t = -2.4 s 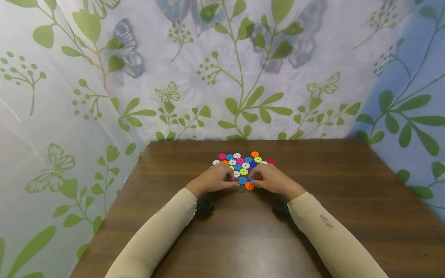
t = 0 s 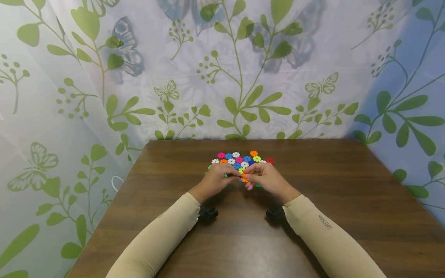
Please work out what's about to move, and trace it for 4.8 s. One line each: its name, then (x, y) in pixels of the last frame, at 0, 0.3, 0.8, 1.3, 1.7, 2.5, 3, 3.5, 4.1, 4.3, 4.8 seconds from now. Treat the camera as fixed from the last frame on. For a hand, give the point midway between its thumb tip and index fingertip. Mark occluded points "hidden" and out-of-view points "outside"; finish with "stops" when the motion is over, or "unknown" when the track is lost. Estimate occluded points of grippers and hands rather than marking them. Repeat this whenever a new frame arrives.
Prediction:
brown flower-shaped disc: (238, 176) (237, 170) (232, 166) (236, 170) hidden hidden hidden hidden hidden hidden hidden
orange flower-shaped disc: (244, 178) (242, 170) (237, 168) (241, 172) (243, 176) (242, 179) hidden hidden (240, 173) (240, 175) (241, 177)
green flower-shaped disc: (258, 185) (258, 185) (257, 183) (261, 184) (249, 173) (245, 174) (243, 175) (243, 170) (241, 168) (243, 171) (245, 174)
left hand: (243, 178) (241, 171) (235, 165) (238, 169) (242, 172) (244, 175) (244, 176) (241, 169) (239, 168) (240, 169) (242, 171)
right hand: (247, 176) (252, 167) (259, 183) (262, 186) (254, 171) (250, 172) (249, 173) (249, 168) (256, 176) stops

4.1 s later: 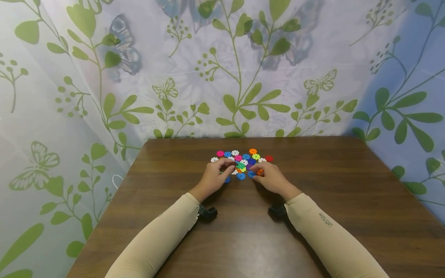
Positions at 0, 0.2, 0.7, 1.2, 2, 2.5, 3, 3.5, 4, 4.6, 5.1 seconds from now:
blue flower-shaped disc: (251, 174) (252, 174) (252, 176) (252, 172) (245, 170) (244, 172) (244, 169) (243, 167) (244, 169) stops
left hand: (238, 166) (240, 167) (241, 169) (241, 168) (243, 174) (244, 175) (242, 169) (239, 166) (241, 169) stops
right hand: (255, 174) (256, 176) (255, 177) (256, 172) (250, 169) (248, 172) (254, 162) (267, 169) (265, 175) (261, 177) (262, 177)

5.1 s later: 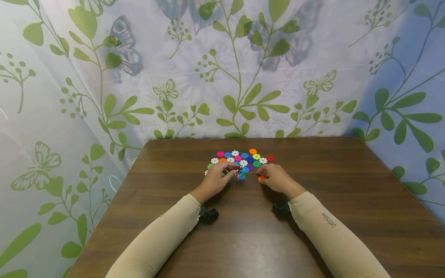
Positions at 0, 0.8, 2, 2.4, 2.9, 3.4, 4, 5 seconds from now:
orange flower-shaped disc: (261, 178) (250, 168) (245, 174) (245, 174) (242, 164) (238, 160) (238, 160) (245, 169)
right hand: (262, 178) (255, 167) (250, 172) (250, 171) (257, 164) (262, 169) (262, 175) (259, 164)

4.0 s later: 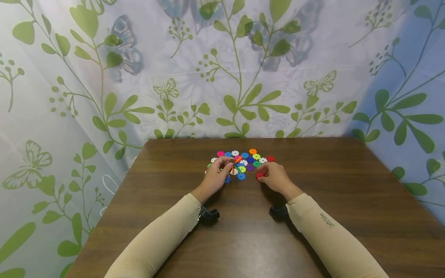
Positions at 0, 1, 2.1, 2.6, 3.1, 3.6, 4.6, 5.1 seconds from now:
orange flower-shaped disc: (238, 160) (245, 169) hidden hidden hidden (232, 156) stops
red flower-shaped disc: (260, 175) (255, 167) (247, 174) (246, 175) (247, 173) (228, 159) stops
blue flower-shaped disc: (241, 176) (241, 176) (241, 176) (241, 176) (241, 176) (241, 176) (247, 180) (246, 168)
left hand: (236, 163) (241, 168) (247, 176) (245, 175) (246, 175) (233, 163) stops
right hand: (261, 175) (259, 164) (250, 169) (249, 170) (249, 166) (253, 169) (249, 181) (249, 170)

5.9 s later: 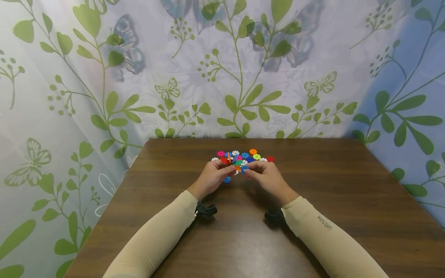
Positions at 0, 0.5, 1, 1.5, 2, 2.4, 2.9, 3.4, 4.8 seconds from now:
orange flower-shaped disc: (238, 169) (237, 168) (224, 161) (229, 166) (235, 170) (239, 174) stops
green flower-shaped disc: (238, 164) (237, 163) (226, 152) (230, 157) (235, 162) (241, 168) stops
blue flower-shaped disc: (234, 158) (227, 153) (221, 148) (225, 151) hidden hidden hidden hidden hidden
orange flower-shaped disc: (229, 158) (228, 158) (216, 150) (220, 151) (226, 160) (233, 165) stops
red flower-shaped disc: (225, 161) (224, 160) (212, 155) (217, 155) (222, 161) (227, 166) stops
blue flower-shaped disc: (245, 168) (243, 168) (231, 159) (235, 164) (240, 169) (244, 175) stops
yellow flower-shaped disc: (242, 168) (242, 168) (242, 168) (248, 181) (251, 168) (248, 165) (247, 165) (247, 168) (244, 168)
left hand: (239, 166) (237, 165) (224, 157) (227, 159) (236, 164) (241, 171) (241, 171) (241, 174) (241, 166)
right hand: (247, 171) (246, 169) (244, 179) (249, 182) (252, 168) (251, 164) (251, 165) (250, 168) (248, 169)

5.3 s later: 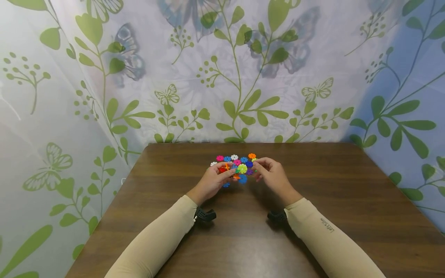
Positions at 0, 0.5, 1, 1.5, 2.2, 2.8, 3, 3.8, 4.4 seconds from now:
orange flower-shaped disc: (227, 168) (228, 166) (232, 165) (236, 167) (237, 169) (238, 170) (238, 170) (222, 155) (224, 156)
red flower-shaped disc: (222, 170) (224, 169) hidden hidden (233, 170) (234, 172) (234, 172) (217, 158) (220, 157)
blue flower-shaped disc: (243, 179) (242, 176) (240, 182) (236, 183) (235, 184) (235, 186) (235, 186) (226, 174) (226, 175)
yellow flower-shaped disc: (242, 168) (242, 166) (245, 172) (245, 178) (245, 179) (244, 182) (245, 182) (231, 165) (233, 167)
green flower-shaped disc: (256, 168) (256, 168) (259, 180) (258, 180) (249, 170) (245, 172) (244, 172) (230, 156) (233, 157)
left hand: (237, 168) (236, 169) (238, 171) (239, 175) (239, 176) (240, 177) (240, 177) (226, 159) (227, 159)
right hand: (256, 165) (259, 174) (261, 181) (258, 177) (252, 170) (251, 172) (250, 172) (244, 175) (235, 198)

